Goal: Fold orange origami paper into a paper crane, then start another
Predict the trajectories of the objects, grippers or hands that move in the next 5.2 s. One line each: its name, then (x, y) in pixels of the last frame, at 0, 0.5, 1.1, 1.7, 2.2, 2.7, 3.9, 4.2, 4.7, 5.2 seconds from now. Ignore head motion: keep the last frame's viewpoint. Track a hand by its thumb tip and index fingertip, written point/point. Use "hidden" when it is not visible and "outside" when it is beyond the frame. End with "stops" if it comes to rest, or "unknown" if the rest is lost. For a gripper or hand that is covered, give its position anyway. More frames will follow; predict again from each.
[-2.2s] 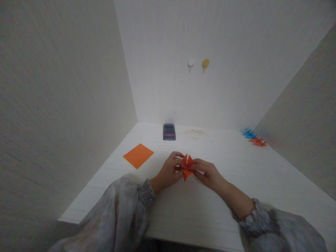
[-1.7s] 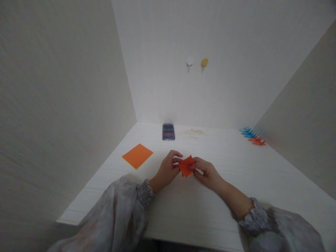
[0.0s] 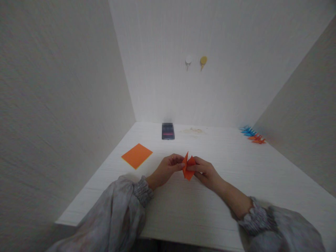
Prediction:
folded orange origami paper: (188, 167) (187, 166) (182, 155) (181, 154) (181, 155) (183, 156) (183, 156) (182, 156) (179, 154) (183, 157)
left hand: (186, 165)/(186, 161) (185, 163)/(182, 162) (180, 154)/(177, 155) (180, 155)/(176, 156) (180, 154)/(175, 156) (182, 157)/(177, 157) (181, 157)/(177, 157) (180, 156)/(176, 156) (176, 154)/(173, 155) (180, 156)/(177, 157)
right hand: (191, 171)/(185, 171) (189, 173)/(183, 170) (188, 164)/(184, 163) (191, 163)/(186, 160) (188, 165)/(187, 165) (188, 161)/(191, 162) (187, 162)/(189, 156) (188, 161)/(189, 156) (189, 161)/(191, 155) (185, 162)/(188, 156)

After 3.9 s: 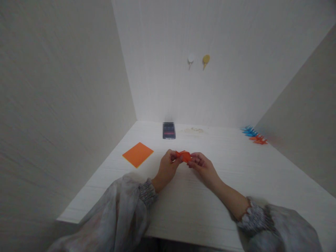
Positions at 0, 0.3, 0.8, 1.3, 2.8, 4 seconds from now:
folded orange origami paper: (185, 156) (183, 156) (181, 154) (185, 157) (185, 159) (186, 163)
left hand: (183, 157)/(179, 157) (182, 156)/(178, 156) (178, 154)/(175, 155) (182, 157)/(179, 157) (186, 160)/(178, 154) (176, 150)/(175, 152)
right hand: (189, 162)/(191, 157) (190, 162)/(191, 157) (191, 161)/(193, 156) (187, 162)/(190, 156) (187, 164)/(189, 158) (188, 170)/(191, 160)

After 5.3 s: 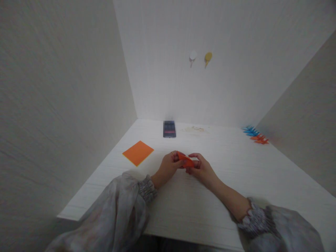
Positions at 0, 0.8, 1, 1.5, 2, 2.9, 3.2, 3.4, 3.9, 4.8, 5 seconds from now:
left hand: (188, 161)/(186, 157) (184, 155)/(185, 156) (182, 153)/(184, 157) (184, 153)/(185, 157) (184, 154)/(184, 158) (185, 157)/(184, 158) (184, 156)/(183, 156) (182, 154)/(181, 154) (186, 158)/(184, 152) stops
right hand: (187, 167)/(190, 157) (188, 166)/(183, 153) (187, 166)/(182, 153) (187, 167)/(180, 156) (187, 163)/(186, 158) (189, 159)/(184, 164) (185, 163)/(183, 165) (185, 165)/(183, 162) (193, 160)/(190, 155) (196, 160)/(192, 155) (197, 159)/(192, 155)

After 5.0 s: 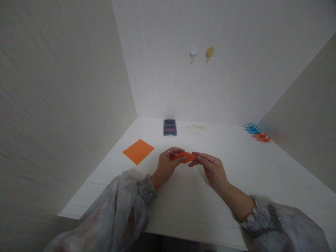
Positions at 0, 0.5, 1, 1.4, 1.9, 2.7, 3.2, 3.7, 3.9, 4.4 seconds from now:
folded orange origami paper: (187, 157) (187, 157) (186, 157) (186, 157) (185, 155) (187, 158) (189, 163) (188, 165) stops
left hand: (186, 157)/(183, 152) (185, 156)/(183, 151) (185, 156)/(182, 151) (185, 156)/(182, 151) (184, 155)/(181, 150) (187, 159)/(183, 155) (192, 166)/(188, 159) stops
right hand: (198, 157)/(193, 153) (196, 158)/(192, 153) (197, 157)/(192, 153) (199, 156)/(193, 154) (195, 155)/(196, 158) (196, 157)/(195, 157) (198, 156)/(196, 159) (197, 156)/(196, 158) (196, 155)/(196, 158) (196, 157)/(198, 152)

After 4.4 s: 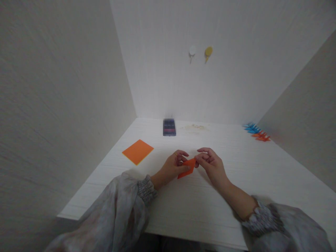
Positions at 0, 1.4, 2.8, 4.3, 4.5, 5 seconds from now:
left hand: (193, 167)/(188, 157) (192, 163)/(189, 159) (195, 178)/(192, 159) (189, 161)/(190, 157) (193, 168)/(189, 158) (194, 168)/(190, 157)
right hand: (196, 157)/(198, 152) (194, 158)/(196, 168) (197, 155)/(201, 163) (198, 155)/(201, 163) (194, 157)/(197, 165) (191, 163)/(193, 166)

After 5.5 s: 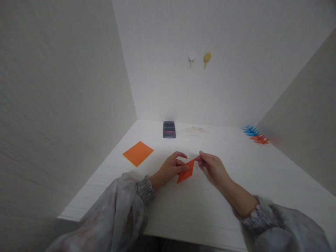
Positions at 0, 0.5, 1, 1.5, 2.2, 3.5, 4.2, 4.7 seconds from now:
folded orange origami paper: (186, 172) (187, 176) (196, 165) (187, 171) (185, 172) (187, 165) (186, 172) (184, 173)
tiny orange paper scrap: (197, 159) (186, 158) stops
left hand: (191, 167)/(186, 159) (190, 166)/(188, 169) (187, 159)/(185, 163) (192, 166)/(190, 169) (190, 165)/(189, 168) (185, 160)/(184, 157) (183, 171)/(185, 170) (184, 172)/(186, 171)
right hand: (201, 152)/(197, 160) (189, 164)/(191, 168) (199, 154)/(201, 159) (193, 157)/(195, 166) (190, 159)/(193, 162) unknown

